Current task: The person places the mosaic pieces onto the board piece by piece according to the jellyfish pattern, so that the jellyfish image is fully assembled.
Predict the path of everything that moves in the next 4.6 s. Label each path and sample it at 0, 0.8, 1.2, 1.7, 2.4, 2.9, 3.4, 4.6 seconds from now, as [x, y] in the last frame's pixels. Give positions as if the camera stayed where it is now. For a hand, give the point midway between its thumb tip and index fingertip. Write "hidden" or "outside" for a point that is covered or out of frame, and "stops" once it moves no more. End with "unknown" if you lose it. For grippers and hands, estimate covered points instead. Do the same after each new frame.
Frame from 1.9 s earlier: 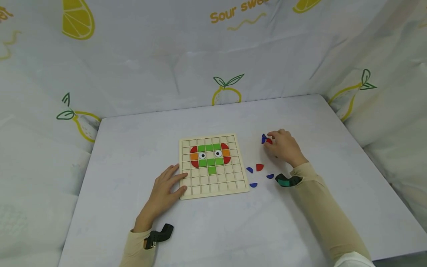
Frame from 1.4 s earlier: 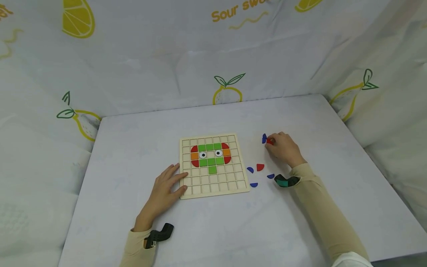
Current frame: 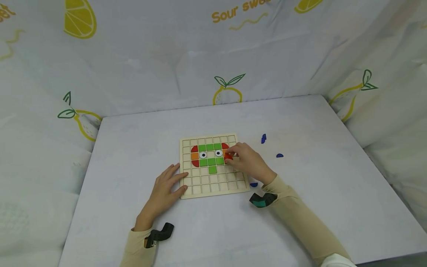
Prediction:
red quarter-circle mosaic piece: [228, 156] [222, 166] [221, 168] stops
right hand: [230, 158] [224, 169] [222, 170] [222, 170] [222, 170] [240, 160] [254, 164] [266, 167]

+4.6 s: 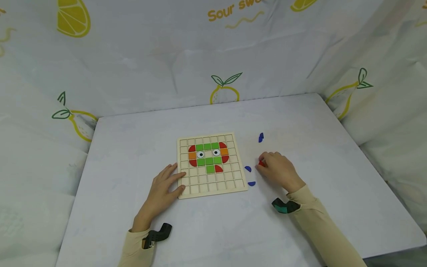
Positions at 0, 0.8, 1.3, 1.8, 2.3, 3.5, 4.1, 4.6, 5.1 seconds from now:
red quarter-circle mosaic piece: [262, 163] [246, 158] [220, 162] [204, 169] stops
right hand: [264, 165] [249, 161] [221, 165] [207, 171] [204, 173] [216, 167] [238, 166] [258, 154] [255, 165]

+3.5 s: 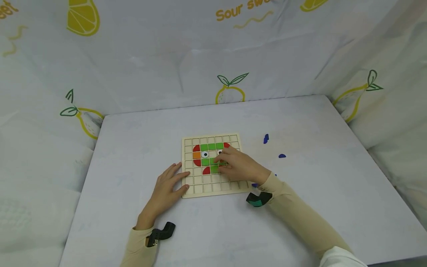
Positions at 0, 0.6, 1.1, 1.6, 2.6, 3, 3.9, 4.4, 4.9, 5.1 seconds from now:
blue semicircle mosaic piece: [253, 170] [253, 170] [253, 170] [253, 170] [242, 165] [230, 170] [223, 176] stops
right hand: [221, 168] [243, 167] [263, 155] [260, 166] [246, 166] [234, 172] [228, 180] [227, 181] [231, 175] [247, 169]

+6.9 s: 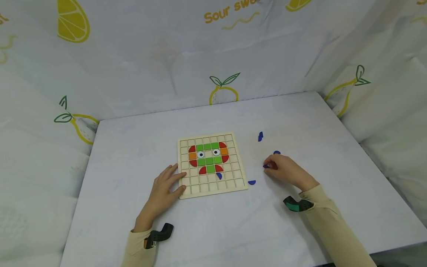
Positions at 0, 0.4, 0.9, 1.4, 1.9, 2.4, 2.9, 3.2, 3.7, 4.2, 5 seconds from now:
blue semicircle mosaic piece: [266, 166] [262, 163] [224, 175] [221, 183] stops
blue semicircle mosaic piece: [277, 152] [277, 152] [277, 152] [277, 152] [277, 152] [277, 152] [276, 153] [268, 151] [230, 157] [214, 176] [212, 177]
right hand: [270, 169] [266, 166] [228, 179] [224, 187] [226, 186] [265, 155] [282, 155] [274, 154] [235, 159] [217, 174] [216, 178]

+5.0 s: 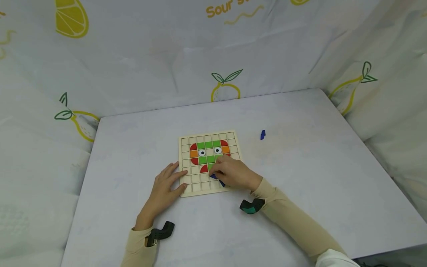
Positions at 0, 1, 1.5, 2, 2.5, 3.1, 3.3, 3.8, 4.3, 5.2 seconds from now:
blue semicircle mosaic piece: [254, 181] [254, 181] [254, 181] [254, 181] [254, 181] [254, 181] [253, 180] [254, 177] [255, 171] [221, 167]
right hand: [217, 176] [216, 178] [215, 178] [215, 177] [228, 168] [259, 175] [258, 182] [258, 182] [259, 174] [225, 169]

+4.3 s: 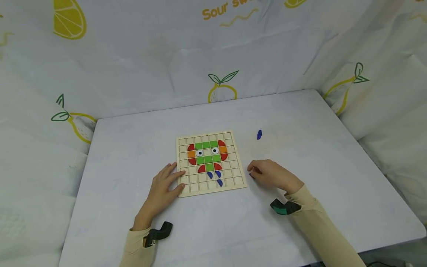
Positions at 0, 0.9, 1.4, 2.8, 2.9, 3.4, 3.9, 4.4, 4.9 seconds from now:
blue semicircle mosaic piece: [252, 171] [218, 167] [214, 178] [210, 183] stops
right hand: [256, 173] [223, 168] [219, 177] [214, 186] [214, 185] [215, 176] [222, 163] [257, 135] [265, 133]

